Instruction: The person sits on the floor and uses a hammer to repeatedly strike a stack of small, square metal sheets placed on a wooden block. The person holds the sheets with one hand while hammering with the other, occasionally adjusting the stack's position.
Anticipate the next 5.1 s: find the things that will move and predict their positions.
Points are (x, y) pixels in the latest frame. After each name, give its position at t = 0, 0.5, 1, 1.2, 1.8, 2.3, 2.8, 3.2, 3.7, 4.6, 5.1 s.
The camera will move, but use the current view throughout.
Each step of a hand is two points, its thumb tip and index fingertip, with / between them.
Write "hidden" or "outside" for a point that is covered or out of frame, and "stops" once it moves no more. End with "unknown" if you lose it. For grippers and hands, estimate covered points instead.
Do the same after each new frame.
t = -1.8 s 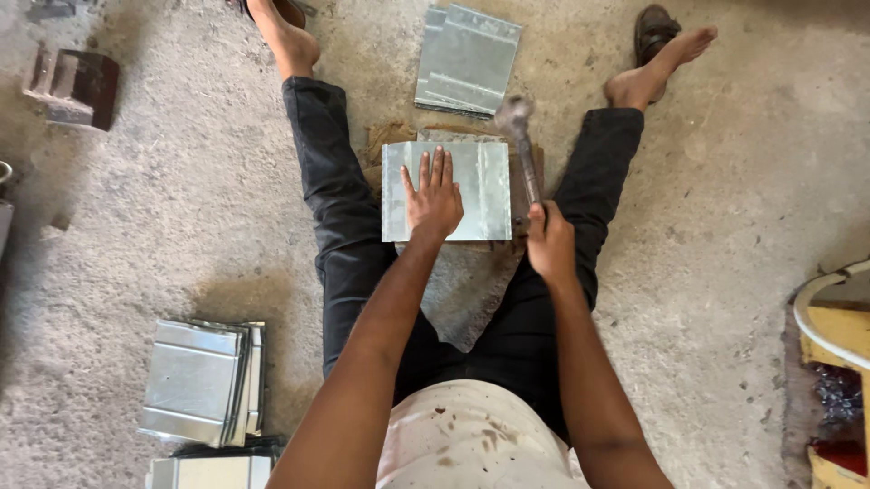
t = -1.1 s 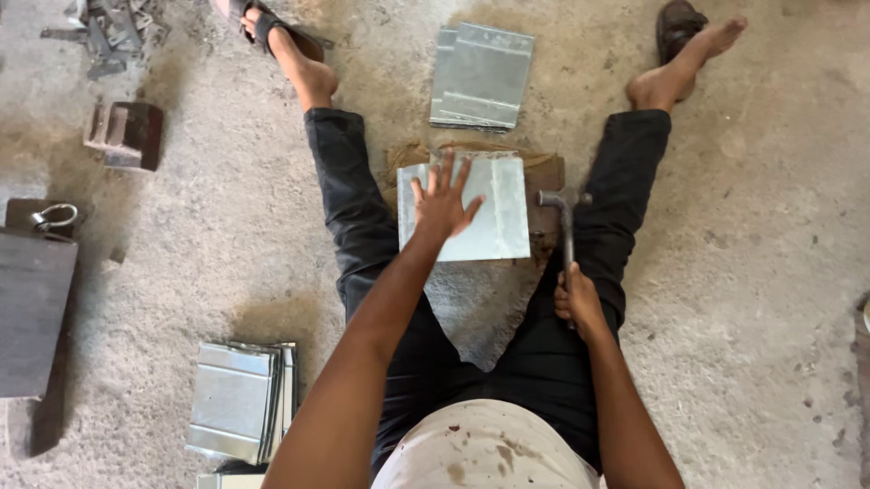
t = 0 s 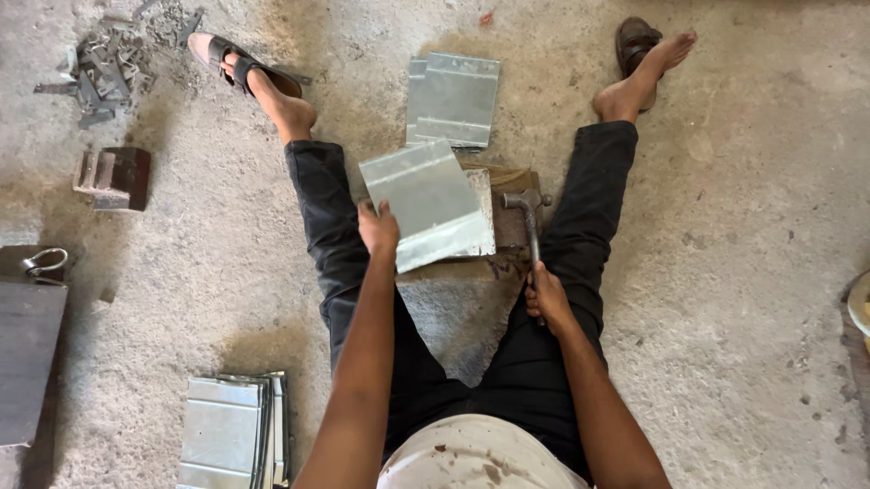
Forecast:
ball-peen hammer: (531, 242) (539, 235) (512, 249) (516, 237) (728, 287) (709, 130) (526, 148) (501, 218) (723, 254) (498, 208) (533, 206)
square galvanized metal sheet: (421, 201) (424, 204) (434, 220) (431, 238) (439, 235) (438, 230) (439, 234) (438, 232) (435, 232) (438, 221) (438, 220)
left hand: (383, 199)/(369, 201) (404, 229)/(377, 227) (412, 198)/(376, 201) (402, 228)/(387, 240) (408, 229)/(384, 234) (404, 224)/(380, 231) (405, 226)/(381, 234) (404, 225)/(381, 236) (411, 237)/(376, 236) (409, 224)/(376, 228) (416, 207)/(375, 218)
right hand: (539, 262)/(530, 282) (536, 272)/(532, 285) (515, 285)/(518, 289) (519, 279)/(519, 284) (607, 282)/(607, 251) (612, 223)/(599, 211) (542, 221)/(537, 232) (511, 247)/(518, 247) (602, 284)/(592, 255) (515, 249)/(524, 247) (501, 255)/(513, 251)

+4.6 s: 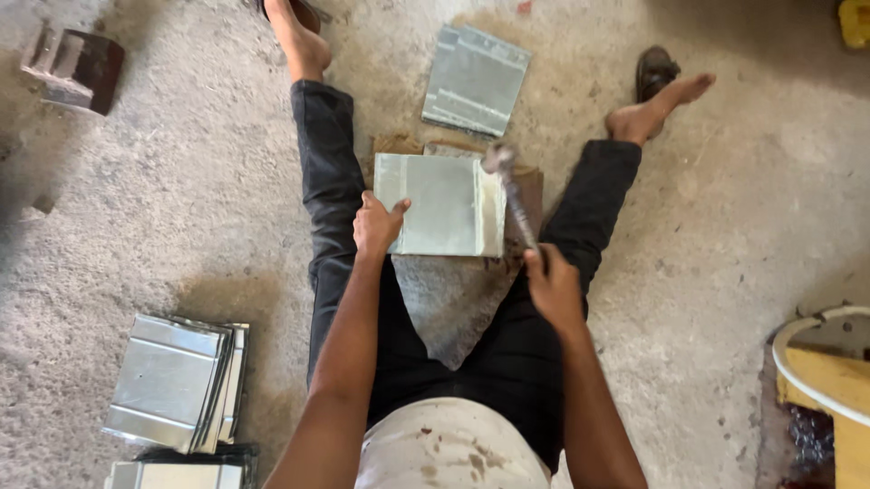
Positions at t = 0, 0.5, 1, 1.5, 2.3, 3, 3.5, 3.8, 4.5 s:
ball-peen hammer: (515, 204) (554, 208) (748, 243) (629, 238) (536, 191) (586, 166) (508, 223) (755, 205) (740, 277)
left hand: (409, 203)/(372, 200) (424, 187)/(376, 191) (433, 164)/(395, 138) (455, 172)/(445, 144) (447, 183)/(444, 146) (446, 182)/(443, 147) (448, 184)/(449, 150) stops
right hand: (527, 247)/(532, 246) (516, 251)/(523, 249) (673, 289)/(630, 264) (576, 249)/(563, 233) (545, 224)/(536, 244) (588, 227)/(570, 245) (521, 254)/(517, 264) (684, 267)/(641, 252) (666, 296)/(631, 272)

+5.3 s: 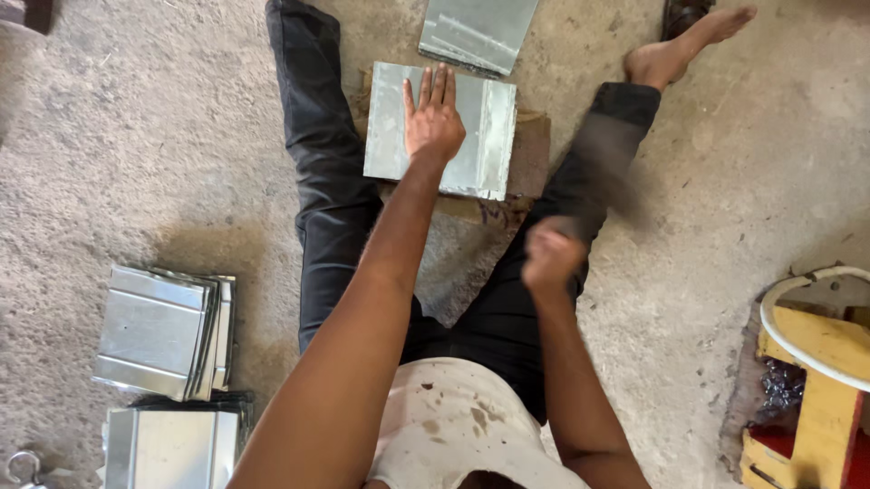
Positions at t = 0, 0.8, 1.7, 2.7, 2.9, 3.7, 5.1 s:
ball-peen hammer: (591, 197) (536, 155) (768, 200) (555, 175) (742, 230) (498, 213) (576, 162)
square galvanized metal sheet: (440, 130) (439, 110) (439, 113) (442, 112) (443, 113) (439, 115) (430, 146)
left hand: (447, 109)/(448, 67) (465, 83)/(456, 45) (465, 80)/(449, 55) (467, 74)/(448, 53) (466, 76)/(446, 56) (464, 78)/(448, 53) (454, 103)/(442, 64)
right hand: (561, 240)/(550, 229) (541, 207)/(533, 222) (657, 249)/(624, 235) (557, 239)/(541, 251) (640, 288)/(604, 273) (518, 254)/(515, 265) (551, 210)/(546, 216)

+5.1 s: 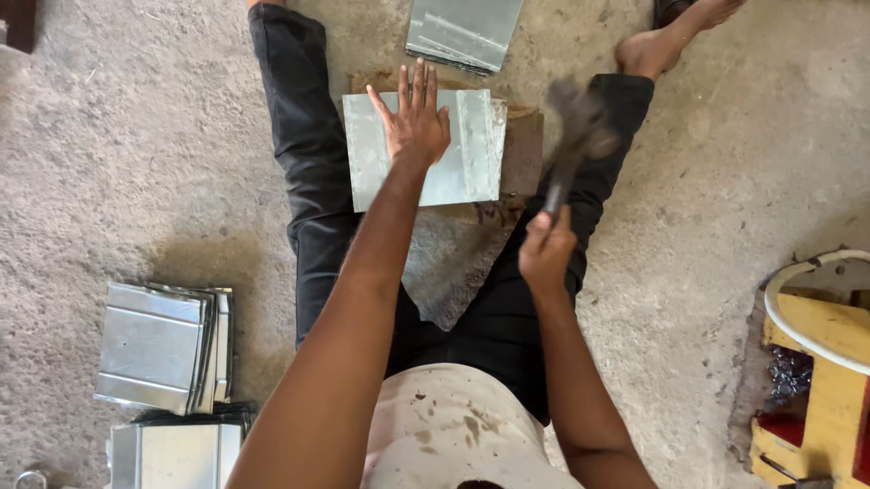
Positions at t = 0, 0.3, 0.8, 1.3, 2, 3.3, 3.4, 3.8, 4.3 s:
ball-peen hammer: (565, 166) (575, 155) (530, 205) (530, 191) (527, 189) (549, 124) (567, 133) (517, 166) (521, 214)
square galvanized metal sheet: (420, 149) (417, 146) (416, 139) (417, 138) (418, 147) (425, 153) (425, 148) (416, 143) (390, 133)
left hand: (444, 106)/(431, 67) (442, 103)/(430, 66) (444, 95)/(434, 56) (444, 95)/(433, 58) (446, 109)/(434, 70) (445, 115)/(438, 76) (447, 109)/(440, 70) (442, 104)/(430, 63) (356, 84)/(339, 89)
right hand: (541, 214)/(537, 219) (557, 216)/(542, 231) (526, 235)/(527, 240) (538, 241)/(536, 250) (536, 237)/(535, 243) (546, 183)/(536, 201) (550, 200)/(534, 210) (521, 207)/(511, 226) (523, 242)/(509, 265)

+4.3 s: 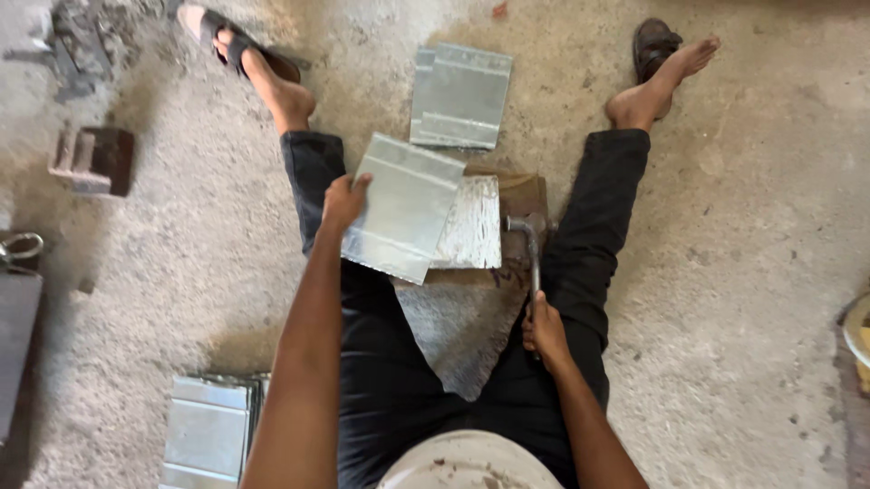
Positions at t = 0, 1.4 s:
ball-peen hammer: (534, 265) (524, 217)
square galvanized metal sheet: (401, 208) (476, 53)
left hand: (369, 173)/(359, 179) (277, 376)/(236, 372)
right hand: (541, 293)/(531, 317) (517, 257)/(526, 275)

